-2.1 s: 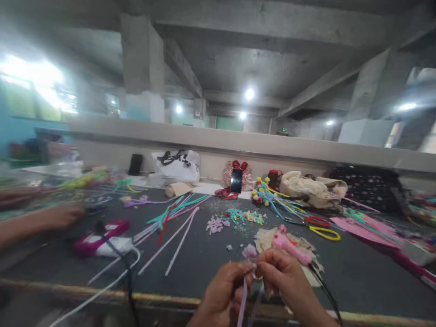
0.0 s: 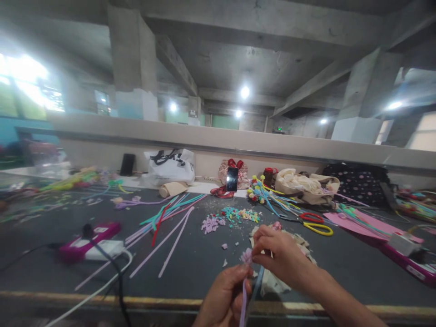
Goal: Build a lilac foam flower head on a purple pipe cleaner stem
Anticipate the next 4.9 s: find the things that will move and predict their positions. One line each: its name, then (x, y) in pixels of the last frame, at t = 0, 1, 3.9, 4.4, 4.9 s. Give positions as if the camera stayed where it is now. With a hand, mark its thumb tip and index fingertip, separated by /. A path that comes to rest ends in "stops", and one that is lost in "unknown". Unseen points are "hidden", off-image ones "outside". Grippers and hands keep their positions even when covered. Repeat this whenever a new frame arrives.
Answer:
purple pipe cleaner with lilac flower head: (245, 286) (244, 284) (242, 271) (243, 270) (232, 269)
right hand: (253, 256)/(254, 261) (255, 258)/(252, 261) (244, 269)/(238, 250) (244, 269)/(238, 253) (240, 265)/(236, 255)

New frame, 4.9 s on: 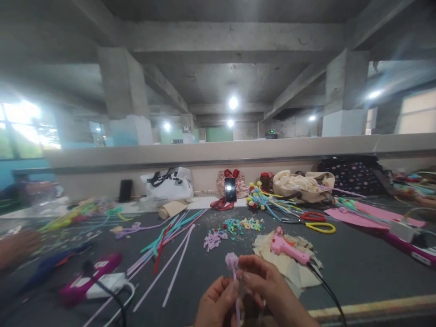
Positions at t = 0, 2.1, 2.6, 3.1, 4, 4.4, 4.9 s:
purple pipe cleaner with lilac flower head: (236, 284) (234, 282) (205, 297) (145, 310) (186, 312) (189, 314) (198, 310)
small beige scrap: hidden hidden (233, 295) (233, 295) (233, 295) (214, 287) (214, 318)
right hand: (242, 280)/(238, 269) (237, 300)/(248, 308) unknown

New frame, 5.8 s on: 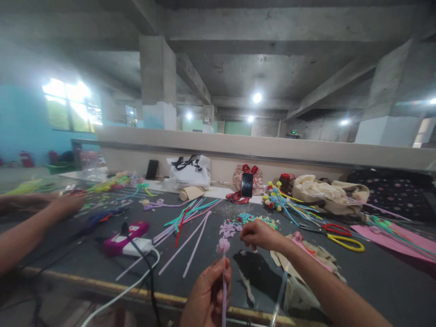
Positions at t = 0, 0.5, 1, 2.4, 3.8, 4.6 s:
purple pipe cleaner with lilac flower head: (224, 281) (218, 282) (217, 282) (220, 285) (232, 282) (242, 284)
small lilac foam petal: hidden hidden hidden hidden (248, 238) (241, 264)
left hand: (225, 259)/(227, 265) (217, 259)/(220, 261) (218, 260)/(221, 264) (221, 263)/(223, 267) (233, 260)/(235, 270) (240, 262)/(242, 273)
right hand: (248, 239)/(241, 242) (250, 301)/(239, 307) (237, 233)/(236, 229) (242, 238)/(241, 236) (248, 240)/(248, 239) (244, 268)/(243, 266)

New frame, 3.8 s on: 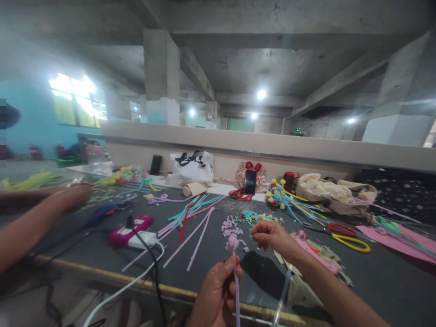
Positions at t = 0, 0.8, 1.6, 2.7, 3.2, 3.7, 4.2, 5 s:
purple pipe cleaner with lilac flower head: (236, 279) (247, 282) (245, 283) (248, 288) (244, 287) (242, 283) (272, 274) (281, 271)
pink hot glue gun: (313, 253) (313, 253) (313, 253) (313, 253) (313, 253) (313, 253) (315, 255) (335, 246)
small lilac foam petal: (251, 235) (245, 261) (247, 266) (255, 280) (250, 272) (249, 270) hidden hidden
left hand: (238, 257)/(239, 267) (245, 260)/(247, 271) (244, 262)/(246, 278) (253, 275)/(254, 296) (247, 266)/(246, 285) (248, 266)/(244, 278) (278, 244)/(279, 252) (287, 241)/(288, 245)
right hand: (252, 237)/(252, 236) (248, 265)/(248, 264) (254, 269)/(254, 270) (257, 285)/(258, 286) (260, 270)/(258, 271) (265, 283)/(251, 272) (317, 257)/(319, 260) (335, 246)/(333, 253)

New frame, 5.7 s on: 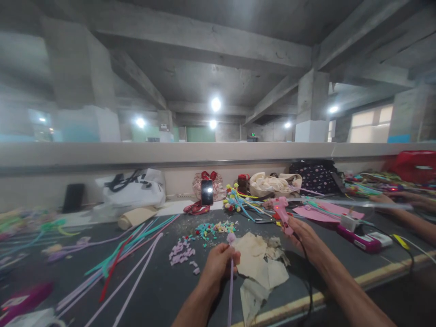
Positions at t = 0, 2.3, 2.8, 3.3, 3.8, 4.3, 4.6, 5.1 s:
purple pipe cleaner with lilac flower head: (232, 274) (215, 300) (214, 299) (203, 303) (184, 315) (194, 316) (197, 313) (198, 309)
pink hot glue gun: (283, 215) hidden hidden (257, 255) (248, 254) (247, 258) stops
small lilac foam petal: hidden hidden hidden (204, 280) (195, 287) (202, 291) (207, 293) (209, 285)
left hand: (236, 248)/(234, 251) (211, 276)/(214, 285) (210, 274)/(211, 286) (202, 274)/(204, 289) (190, 280)/(193, 296) (203, 287)/(199, 306) (201, 283)/(203, 306) (200, 282)/(203, 309)

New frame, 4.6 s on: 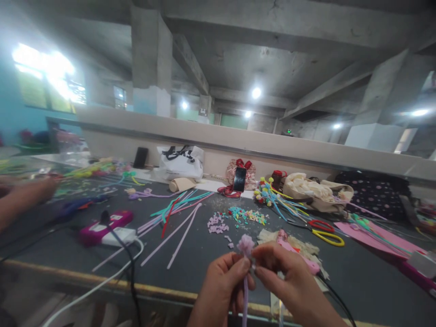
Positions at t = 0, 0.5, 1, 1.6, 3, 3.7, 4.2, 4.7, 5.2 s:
purple pipe cleaner with lilac flower head: (246, 280) (245, 276) (248, 279) (253, 282) (251, 291) (254, 304) stops
small lilac foam petal: (253, 267) (257, 262) (260, 264) (262, 266) (274, 268) (265, 276) (264, 274) hidden hidden
left hand: (250, 257)/(250, 277) (248, 256)/(249, 279) (251, 259)/(252, 280) (258, 267)/(256, 279) (261, 275)/(251, 289) (265, 290)/(257, 296) (266, 290)/(258, 296) (261, 290)/(256, 296) (261, 292)/(256, 297)
right hand: (256, 270)/(253, 265) (259, 264)/(253, 263) (260, 269)/(256, 261) (261, 263)/(264, 269) (276, 266)/(279, 276) (269, 274)/(273, 281) (268, 273)/(271, 279) (267, 273)/(267, 278) (265, 273)/(269, 276)

